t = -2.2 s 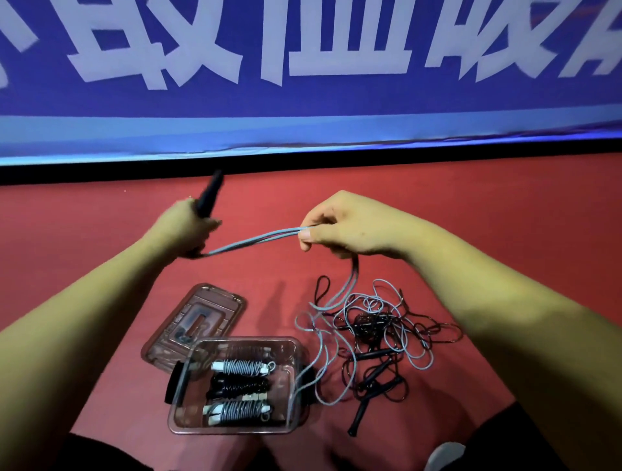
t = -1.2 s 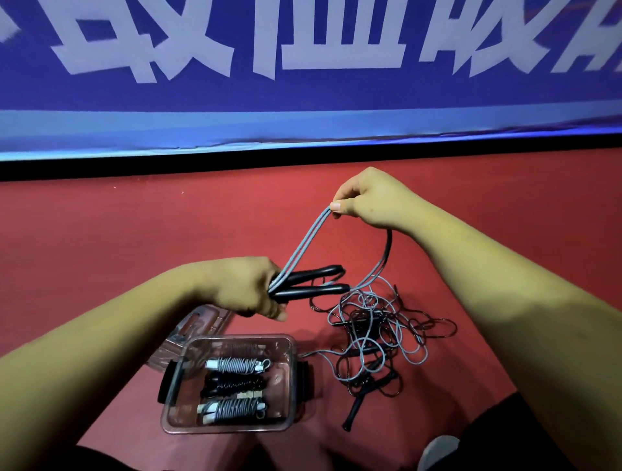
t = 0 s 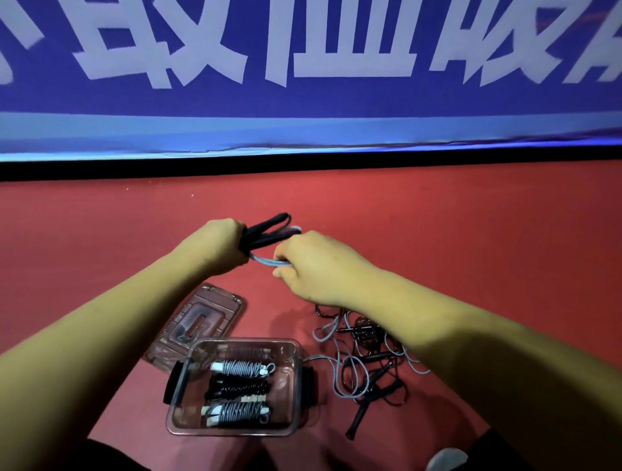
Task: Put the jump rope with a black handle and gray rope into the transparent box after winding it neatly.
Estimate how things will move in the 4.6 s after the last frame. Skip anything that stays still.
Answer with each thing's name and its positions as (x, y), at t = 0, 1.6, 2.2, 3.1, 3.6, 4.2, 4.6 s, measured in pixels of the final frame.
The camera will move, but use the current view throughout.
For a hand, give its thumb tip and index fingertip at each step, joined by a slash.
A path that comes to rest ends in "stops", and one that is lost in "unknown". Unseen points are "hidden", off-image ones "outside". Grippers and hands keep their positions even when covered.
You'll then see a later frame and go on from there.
gray jump rope with black handles: (258, 240) (286, 237) (244, 214) (308, 258) (270, 212) (242, 212) (258, 231)
left hand: (243, 253)/(239, 242) (267, 239)/(287, 238) (250, 232)/(239, 218) (316, 278)/(312, 250) (284, 229)/(271, 211) (249, 228)/(239, 210) (264, 250)/(251, 234)
right hand: (276, 266)/(288, 271) (300, 252)/(289, 256) (291, 241)/(293, 239) (312, 228)/(310, 232) (294, 229)/(296, 253) (296, 241)/(303, 246) (288, 254)/(294, 259)

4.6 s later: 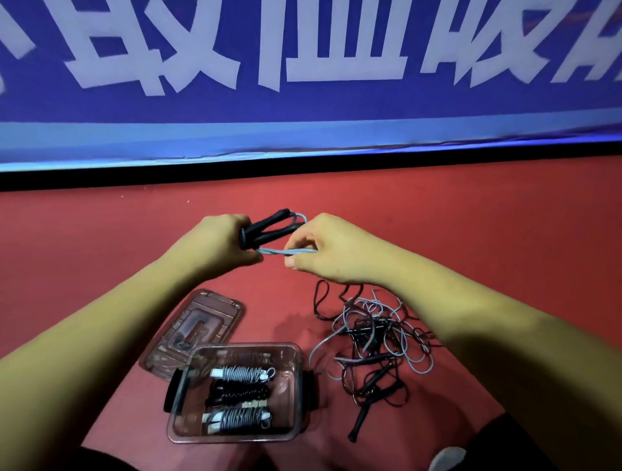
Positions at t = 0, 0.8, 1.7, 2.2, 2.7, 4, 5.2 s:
gray jump rope with black handles: (255, 236) (300, 257) (253, 219) (285, 276) (305, 275) (254, 214) (304, 273)
left hand: (261, 255)/(247, 239) (315, 278)/(320, 220) (261, 232)/(248, 220) (286, 297)/(270, 286) (317, 291)/(312, 296) (251, 203)/(261, 210) (319, 283)/(303, 295)
right hand: (285, 258)/(292, 263) (313, 245)/(315, 249) (283, 244)/(290, 235) (285, 249)/(290, 244) (312, 253)/(308, 253) (305, 231)/(303, 230) (312, 241)/(311, 244)

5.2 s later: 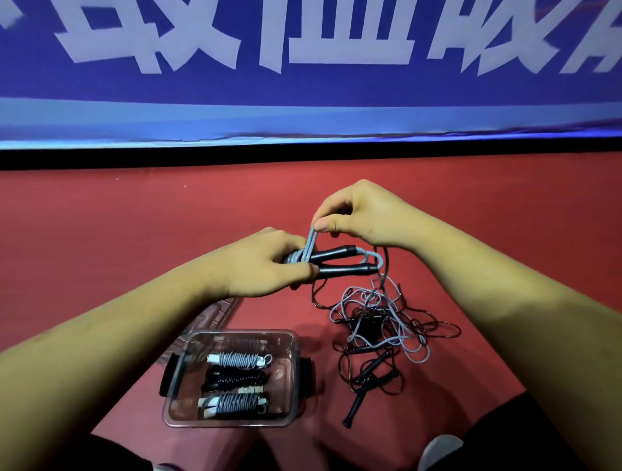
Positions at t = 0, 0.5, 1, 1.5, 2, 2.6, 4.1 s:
gray jump rope with black handles: (306, 258) (271, 196) (273, 241) (300, 256) (276, 194) (271, 228) (254, 207)
left hand: (322, 269)/(305, 280) (288, 201)/(293, 196) (268, 253)/(276, 236) (309, 268)/(297, 270) (292, 195)/(303, 177) (279, 239)/(278, 227) (269, 220)/(261, 201)
right hand: (315, 225)/(314, 228) (305, 229)/(295, 237) (290, 245)/(308, 258) (304, 240)/(310, 241) (306, 220)/(302, 235) (300, 227)/(310, 236) (281, 245)/(292, 251)

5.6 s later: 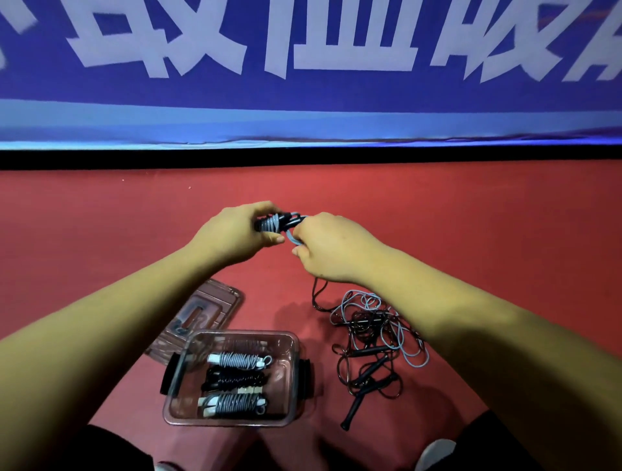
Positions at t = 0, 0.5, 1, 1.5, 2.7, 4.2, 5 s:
gray jump rope with black handles: (272, 223) (292, 243) (289, 217) (285, 214) (294, 258) (281, 235) (283, 242)
left hand: (283, 237)/(282, 214) (317, 257)/(288, 259) (312, 220)/(321, 190) (307, 215)/(303, 209) (305, 277)/(301, 248) (287, 177)/(310, 209) (295, 191)/(317, 208)
right hand: (296, 245)/(314, 251) (304, 221)/(302, 229) (318, 223)/(312, 231) (330, 221)/(328, 239) (311, 245)/(330, 256) (305, 216)/(302, 223) (313, 182)/(309, 191)

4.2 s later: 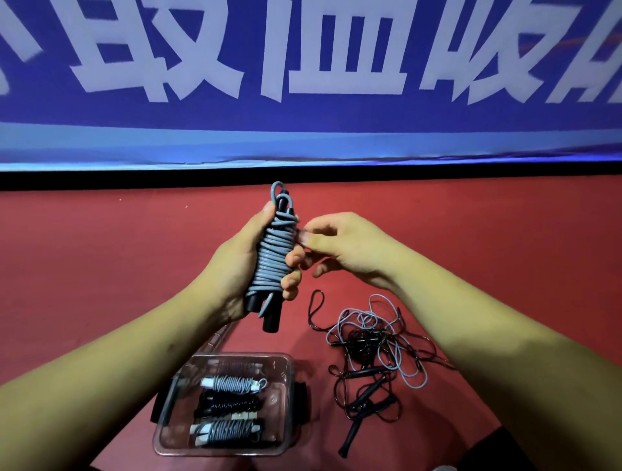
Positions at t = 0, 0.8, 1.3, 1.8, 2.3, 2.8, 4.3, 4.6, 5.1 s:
gray jump rope with black handles: (273, 258) (276, 265) (281, 276) (271, 283) (269, 286) (269, 286) (304, 291) (312, 285) (323, 302)
left hand: (278, 202)/(301, 233) (287, 215)/(308, 231) (292, 227)/(306, 246) unknown
right hand: (297, 239)/(294, 245) (305, 206)/(301, 215) (307, 225)/(301, 219) (300, 230)/(295, 231) (297, 236)/(299, 233) (295, 243)/(291, 226) (284, 243)/(276, 236) (294, 235)/(283, 228) (273, 255)/(269, 265)

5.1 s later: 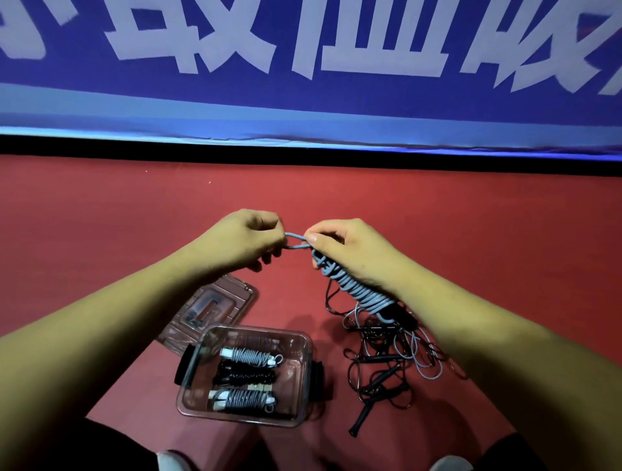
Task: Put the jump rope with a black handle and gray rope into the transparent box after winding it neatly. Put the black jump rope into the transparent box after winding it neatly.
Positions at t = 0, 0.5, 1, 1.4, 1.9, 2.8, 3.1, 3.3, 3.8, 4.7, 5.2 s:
gray jump rope with black handles: (356, 286) (295, 292) (248, 307) (242, 366) stops
black jump rope: (380, 369) (380, 369) (380, 369) (380, 369) (380, 369) (375, 352) (379, 358) (376, 342) (381, 275) (366, 232) (341, 244)
left hand: (280, 239)/(282, 251) (276, 239)/(265, 253) (213, 312)/(213, 316) (207, 374)/(214, 367) (223, 363)/(218, 359) (356, 342)/(352, 338) (363, 362)/(359, 358) (357, 324)/(360, 321) (363, 222)/(376, 214) (298, 275)/(288, 285) (331, 246)/(343, 225)
right hand: (309, 233)/(303, 243) (288, 240)/(288, 247) (283, 305)/(287, 302) (274, 367)/(275, 362) (274, 370)/(269, 363) (377, 349)/(372, 349) (392, 353)/(387, 357) (389, 335)/(388, 336) (371, 258)/(361, 246) (441, 181)/(433, 196) (340, 240)/(335, 256)

